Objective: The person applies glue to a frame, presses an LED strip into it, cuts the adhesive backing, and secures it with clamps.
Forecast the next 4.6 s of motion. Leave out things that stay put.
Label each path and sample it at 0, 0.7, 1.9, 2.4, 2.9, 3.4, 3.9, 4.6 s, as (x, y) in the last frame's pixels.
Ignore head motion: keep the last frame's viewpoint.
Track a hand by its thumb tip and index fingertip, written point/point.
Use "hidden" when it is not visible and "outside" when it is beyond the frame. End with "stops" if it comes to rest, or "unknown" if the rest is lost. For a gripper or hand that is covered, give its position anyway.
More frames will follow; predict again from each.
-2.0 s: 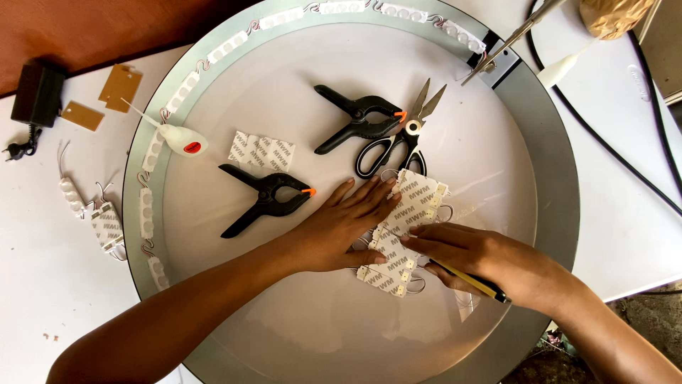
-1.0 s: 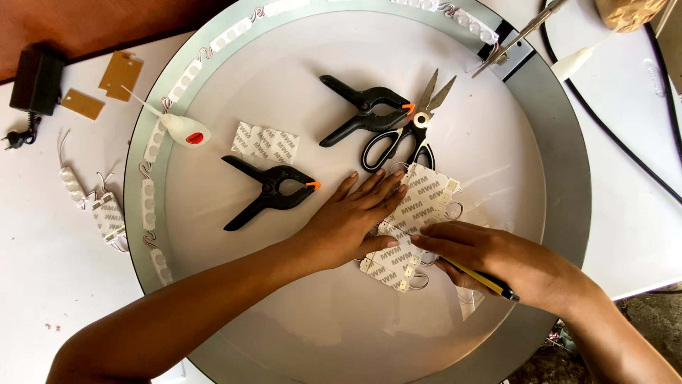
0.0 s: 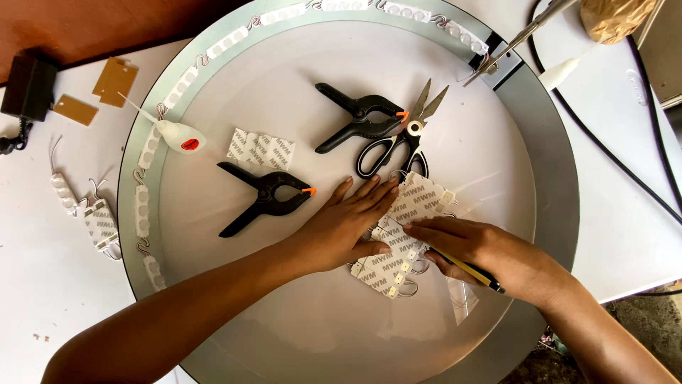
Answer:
yellow utility knife: (465, 268) (458, 267) (504, 268) (475, 258) (474, 260) (472, 270) (490, 285) (493, 311)
left hand: (390, 248)/(398, 192) (390, 249)/(399, 191) (390, 250)/(405, 202) (387, 256)/(394, 201) (387, 255)/(393, 207) (389, 250)/(390, 207) (384, 257)/(390, 207) (383, 258)/(400, 209)
right hand: (431, 261)/(404, 234) (427, 260)/(400, 235) (469, 258)/(443, 232) (438, 248)/(420, 225) (437, 253)/(421, 229) (442, 258)/(427, 239) (456, 273)/(430, 244) (456, 295)/(433, 266)

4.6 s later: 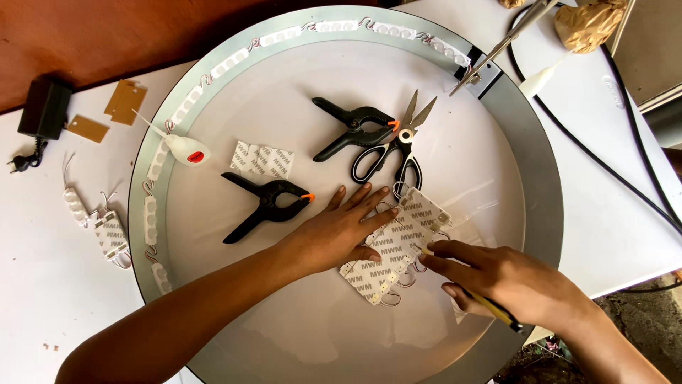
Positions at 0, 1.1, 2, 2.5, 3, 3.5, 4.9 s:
yellow utility knife: (482, 300) (461, 264) (483, 251) (478, 245) (472, 250) (497, 269) (333, 176)
white LED module strip with MWM adhesive backing: (395, 245) (394, 247) (397, 250) (400, 247) (401, 248) (404, 247) (396, 285)
left hand: (379, 258)/(394, 212) (379, 260)/(399, 219) (381, 259)/(399, 227) (386, 266)/(407, 228) (388, 267)/(410, 225) (392, 272)/(410, 225) (313, 245)/(311, 246)
right hand: (447, 287)/(424, 261) (434, 253)/(417, 234) (452, 246)/(428, 217) (451, 239)/(425, 214) (475, 250)/(425, 215) (472, 261)/(445, 233) (361, 190)/(346, 174)

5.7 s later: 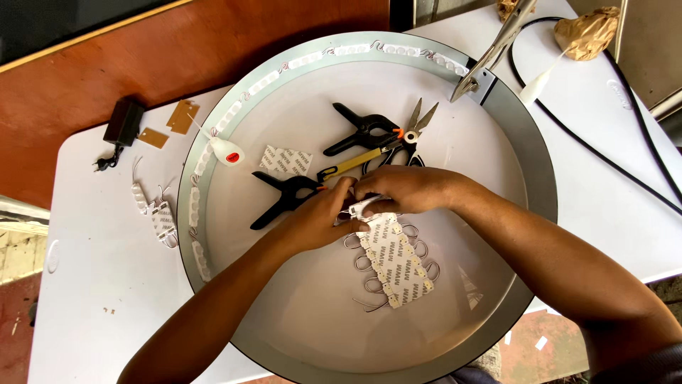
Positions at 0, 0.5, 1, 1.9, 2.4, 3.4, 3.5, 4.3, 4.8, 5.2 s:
white LED module strip with MWM adhesive backing: (390, 254) (383, 246) (375, 243) (374, 226) (381, 229) (310, 208) (307, 209) (275, 225) (275, 228) (263, 217)
left hand: (365, 229)/(360, 189) (350, 220)/(354, 203) (345, 205)/(346, 190) (336, 206)/(334, 188) (347, 200)/(348, 206) (290, 223)/(293, 225) (290, 226)/(294, 227) (242, 266)/(242, 274) (223, 248)/(230, 250) (208, 236)/(215, 237)
right hand: (363, 214)/(359, 207) (377, 196)/(377, 191) (366, 200)/(363, 195) (362, 200)/(356, 185) (349, 196)/(347, 196) (334, 238)/(312, 199) (321, 248)/(312, 211) (280, 293)/(279, 276) (251, 282)/(261, 260) (239, 266)/(243, 245)

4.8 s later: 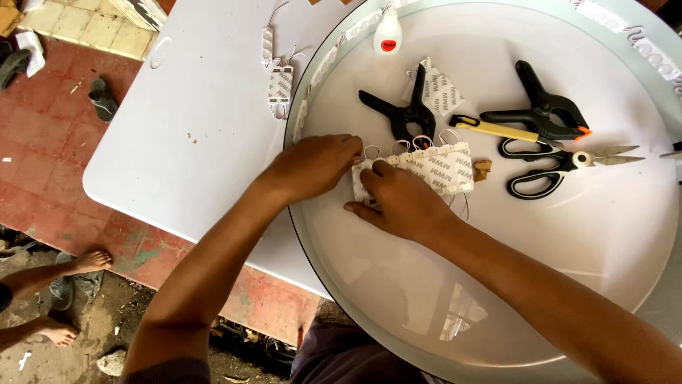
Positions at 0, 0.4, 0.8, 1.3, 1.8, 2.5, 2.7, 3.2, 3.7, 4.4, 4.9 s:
white LED module strip with MWM adhesive backing: (418, 173) (407, 154) (402, 127) (398, 105) (399, 102) (396, 102) (396, 103) (396, 106) (395, 104) (398, 107) (388, 156)
left hand: (349, 158)/(351, 163) (340, 137)/(343, 142) (338, 133)/(341, 140) (337, 130)/(341, 134) (333, 132)/(340, 133) (333, 132)/(340, 135) (331, 135)/(338, 137) (332, 133)/(339, 134) (333, 134)/(339, 137) (332, 133)/(342, 139) (342, 130)/(354, 129)
right hand: (354, 207)/(372, 191) (344, 183)/(358, 165) (349, 175)/(358, 156) (358, 167)/(362, 148) (338, 148)/(358, 150) (342, 141)/(357, 146) (345, 143)/(354, 144) (344, 150)/(351, 145) (346, 142)/(350, 142) (355, 139)/(358, 132) (357, 150)/(360, 118)

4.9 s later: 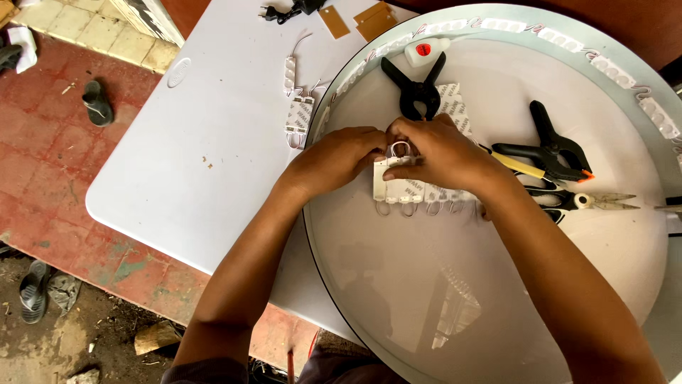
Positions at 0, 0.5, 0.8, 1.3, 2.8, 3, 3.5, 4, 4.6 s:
white LED module strip with MWM adhesive backing: (421, 187) (410, 198) (405, 196) (405, 197) (445, 183) (431, 193) (411, 203) (405, 208) (406, 212)
left hand: (376, 156)/(387, 156) (377, 155)/(386, 157) (374, 156)/(380, 160) (376, 154)/(385, 161) (311, 94)/(311, 102) (322, 106)/(317, 109) (324, 112)/(315, 117) (329, 116)/(316, 119) (333, 121)/(317, 121)
right hand: (389, 177)/(394, 145) (374, 176)/(385, 164) (374, 176)/(386, 164) (375, 178)/(385, 169) (347, 186)/(346, 169) (332, 191)/(338, 175) (311, 181)/(316, 180) (306, 187)/(309, 181) (312, 185)/(309, 181)

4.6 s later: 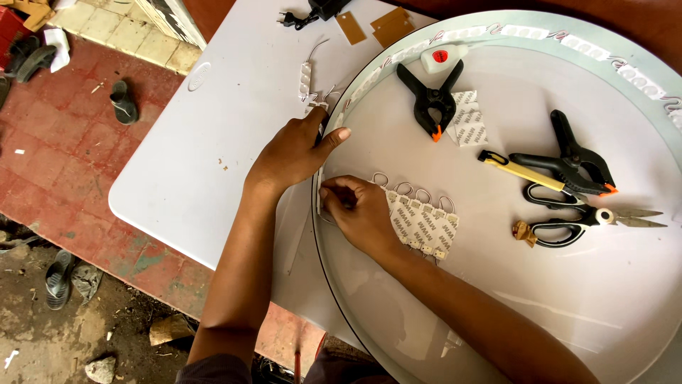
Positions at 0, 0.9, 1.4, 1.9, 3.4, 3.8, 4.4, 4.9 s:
white LED module strip with MWM adhesive backing: (416, 222) (415, 224) (414, 224) (410, 234) (427, 188) stops
left hand: (345, 129)/(329, 128) (324, 222)/(319, 147) (324, 221)/(317, 145) (332, 222)/(319, 147) (363, 144)/(377, 108) (362, 138)/(384, 103) (355, 149)/(378, 103) (362, 144)/(381, 100)
right hand: (322, 192)/(320, 187) (320, 199)/(321, 188) (317, 199)/(322, 188) (316, 202)/(322, 194) (359, 132)/(356, 126) (356, 126)/(360, 122) stops

